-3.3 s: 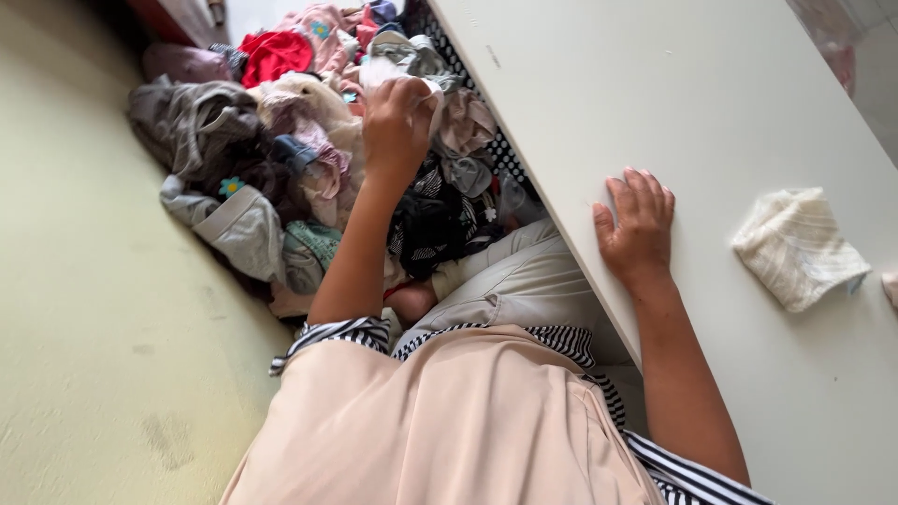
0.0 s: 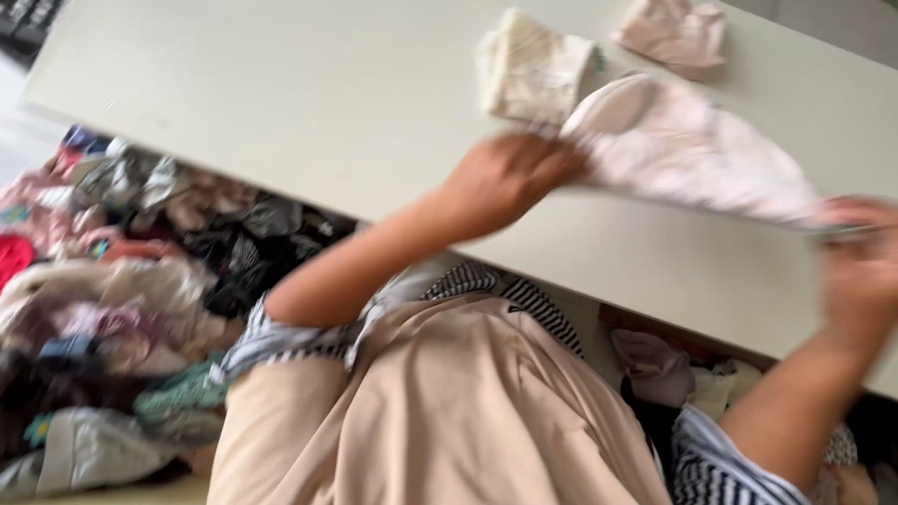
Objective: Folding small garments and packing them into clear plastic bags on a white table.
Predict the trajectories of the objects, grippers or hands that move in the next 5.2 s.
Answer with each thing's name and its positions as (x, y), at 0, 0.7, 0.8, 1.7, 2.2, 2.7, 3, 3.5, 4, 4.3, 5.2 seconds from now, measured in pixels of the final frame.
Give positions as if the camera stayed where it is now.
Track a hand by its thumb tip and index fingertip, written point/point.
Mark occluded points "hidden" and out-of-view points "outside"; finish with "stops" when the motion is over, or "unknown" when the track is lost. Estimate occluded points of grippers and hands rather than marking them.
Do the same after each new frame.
pale pink underwear with grey trim: (690, 151) (646, 210) (652, 206) (625, 198) (629, 222) (633, 224) (634, 202) (632, 184) (633, 190) (630, 191) (682, 192)
left hand: (565, 178)/(586, 161) (530, 255)/(543, 242) (539, 262)/(547, 234) (530, 233)/(531, 206) (532, 234)/(528, 205) (530, 232)/(528, 201) (517, 216)/(513, 181) (517, 206)/(500, 206) (529, 202)/(492, 181) (516, 206)/(491, 200) (660, 208)/(673, 185)

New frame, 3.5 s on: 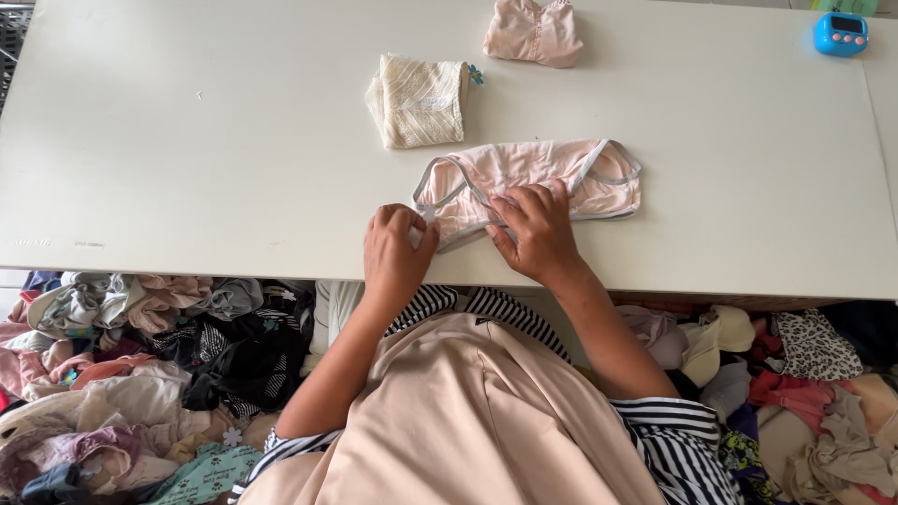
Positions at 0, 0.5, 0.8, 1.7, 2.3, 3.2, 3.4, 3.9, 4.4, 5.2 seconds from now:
pale pink underwear with grey trim: (528, 180) (530, 185) (530, 186) (570, 174) (557, 178) (561, 211) (567, 217) (561, 197) (558, 198) (553, 193)
left hand: (434, 229)/(419, 233) (444, 222)/(407, 212) (435, 229)/(411, 230) (558, 194)/(563, 170) (495, 210)/(518, 195) (524, 250)/(529, 230) (528, 214)/(514, 214) (530, 166)/(519, 147) (540, 174)/(533, 149) (545, 210)/(549, 164)
right hand: (491, 229)/(493, 198) (534, 204)/(531, 189) (533, 202)/(534, 189) (594, 186)/(599, 170) (559, 196)/(553, 186) (583, 244)/(575, 228) (605, 222)/(608, 202) (604, 180)/(618, 165) (595, 177)/(611, 170) (534, 209)/(559, 169)

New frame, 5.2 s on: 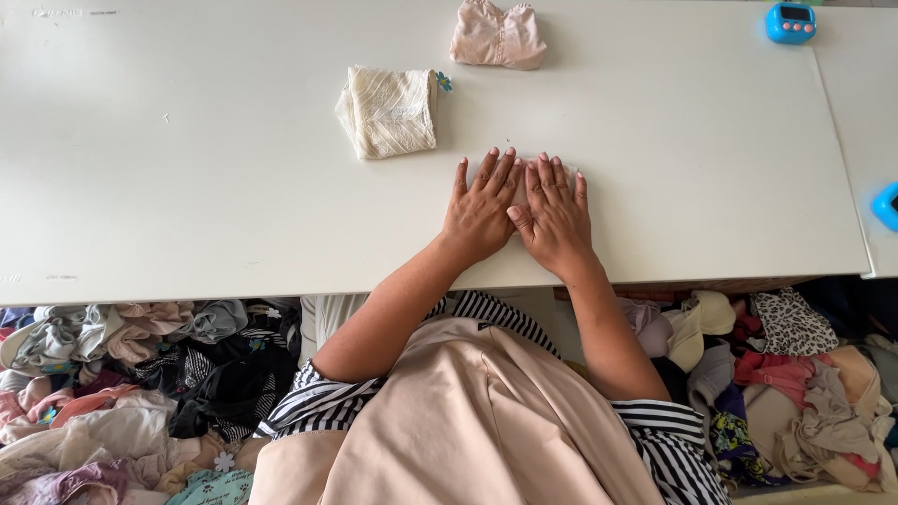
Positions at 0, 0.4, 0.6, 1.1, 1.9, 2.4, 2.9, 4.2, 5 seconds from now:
pale pink underwear with grey trim: (526, 191) (534, 196) (520, 193) (524, 223) (555, 190) (527, 246) (532, 214) (520, 211) (576, 31)
left hand: (520, 208)/(520, 162) (521, 194)/(503, 154) (507, 196)/(486, 158) (508, 206)/(484, 186) (544, 208)/(560, 205) (496, 251)/(506, 244) (503, 209)/(492, 186) (497, 209)/(494, 201) (410, 221)/(397, 194)
right hand: (509, 208)/(531, 166) (571, 179)/(563, 152) (537, 198)/(532, 167) (534, 228)/(545, 205) (536, 198)/(551, 185) (534, 264)/(538, 257) (550, 207)/(573, 193) (521, 240)/(509, 210) (555, 63)/(593, 26)

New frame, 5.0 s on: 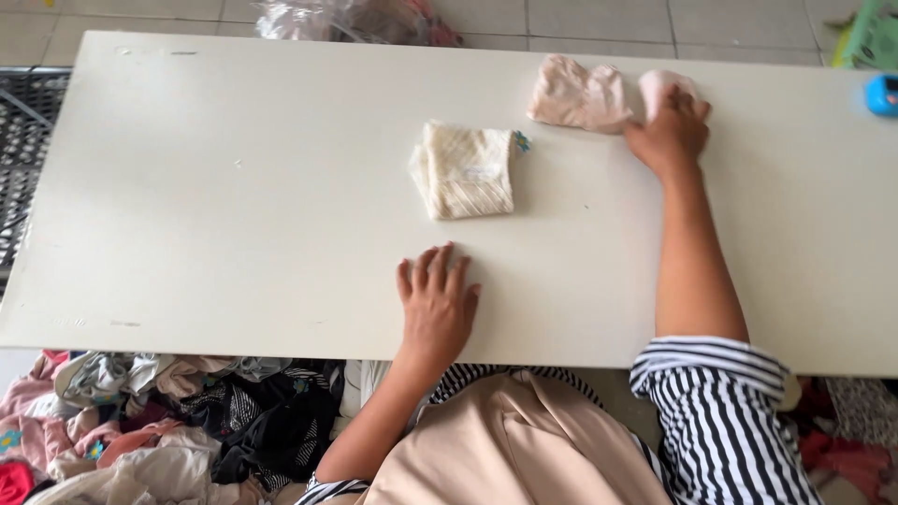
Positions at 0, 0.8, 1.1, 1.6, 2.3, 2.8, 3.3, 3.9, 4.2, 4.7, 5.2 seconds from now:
beige-pink underwear: (188, 375) (188, 375) (188, 375) (223, 336) (186, 429) (181, 450) (391, 297) (560, 221) (564, 221) (578, 222) (576, 228)
folded cream garment with flower tag: (466, 170) (466, 170) (466, 170) (466, 170) (466, 170) (466, 170) (466, 170) (417, 164) (265, 181) (244, 210) (244, 210)
left hand: (475, 286)/(463, 257) (402, 315)/(393, 298) (233, 357)/(220, 334) (253, 338)/(239, 330) (119, 412)/(111, 405) (125, 404)/(124, 389) (254, 298)/(282, 287) (443, 217)/(438, 172) (301, 221)/(284, 187) (535, 241)/(541, 201) (475, 190)/(505, 173)
right hand: (631, 120)/(675, 84) (492, 155)/(491, 138) (328, 288)/(317, 254) (298, 288)/(284, 268) (300, 288)/(287, 264) (287, 366)/(264, 320) (478, 245)/(455, 231) (614, 163)/(615, 161) (595, 178)/(599, 177) (612, 177)/(609, 189) (642, 166)/(632, 175)

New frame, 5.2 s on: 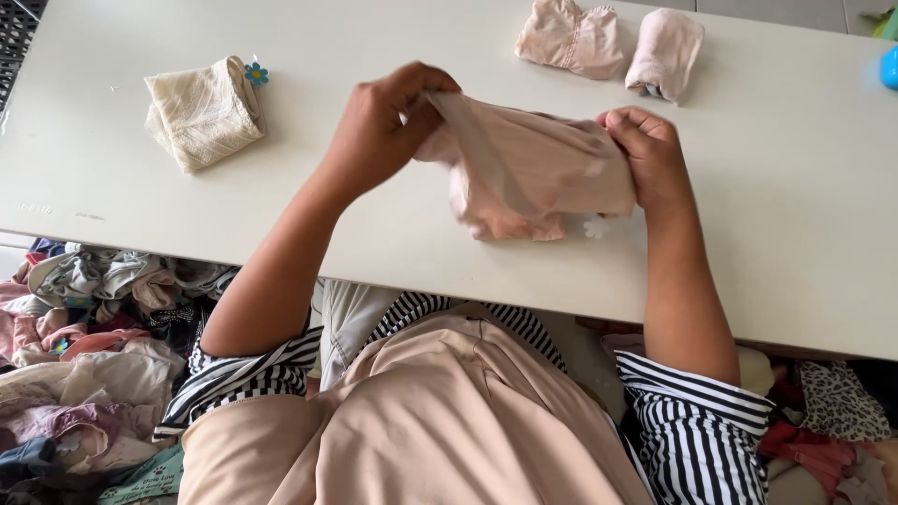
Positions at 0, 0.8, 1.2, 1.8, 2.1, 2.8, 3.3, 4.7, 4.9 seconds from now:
beige-pink underwear: (526, 166) (492, 164) (504, 160) (505, 116) (437, 23) (479, 184) (495, 159) (493, 152) (502, 158)
left hand: (422, 111)/(453, 94) (389, 116)/(392, 106) (399, 101)/(407, 115) (330, 51)/(352, 22) outside/(242, 8) (452, 297)/(467, 298) (475, 99)/(493, 97) (388, 83)/(379, 97) (420, 86)/(415, 99)
right hand: (608, 117)/(599, 128) (589, 124)/(590, 123) (619, 107)/(636, 94) (686, 74)/(710, 42) outside (649, 211)/(628, 206) (638, 195)/(637, 187) (426, 206)/(439, 194) (453, 215)/(451, 211)

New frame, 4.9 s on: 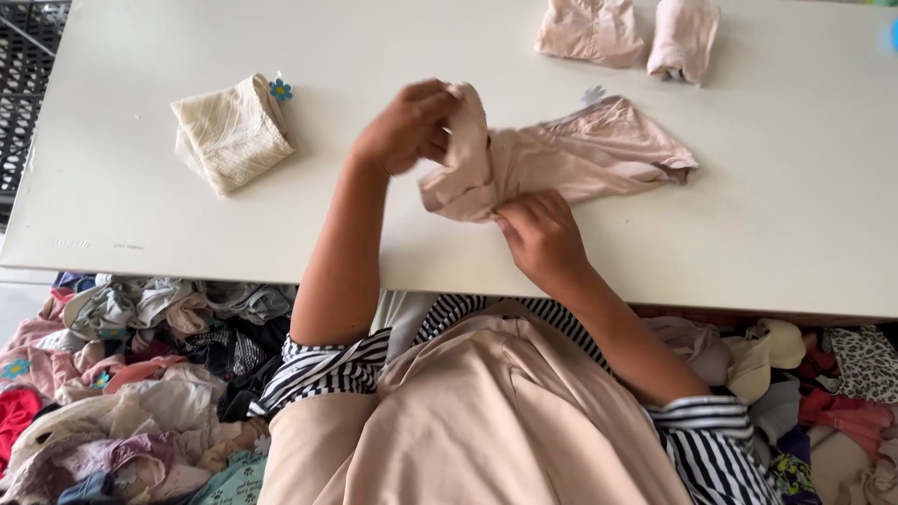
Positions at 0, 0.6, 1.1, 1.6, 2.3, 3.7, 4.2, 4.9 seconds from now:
beige-pink underwear: (547, 157) (596, 156) (595, 158) (596, 157) (588, 214) (594, 206) (597, 207) (599, 212)
left hand: (461, 93)/(455, 106) (511, 129)/(521, 87) (507, 141)/(511, 123) (481, 144)/(514, 146) (563, 161)/(542, 177) (573, 203)/(582, 168) (573, 203)/(576, 163) (628, 196)/(632, 167)
right hand: (501, 217)/(500, 214) (591, 209)/(602, 197) (572, 216)/(577, 205) (533, 226)/(545, 199) (664, 208)/(643, 196) (646, 186)/(652, 183) (645, 181)/(658, 189) (612, 238)/(652, 236)

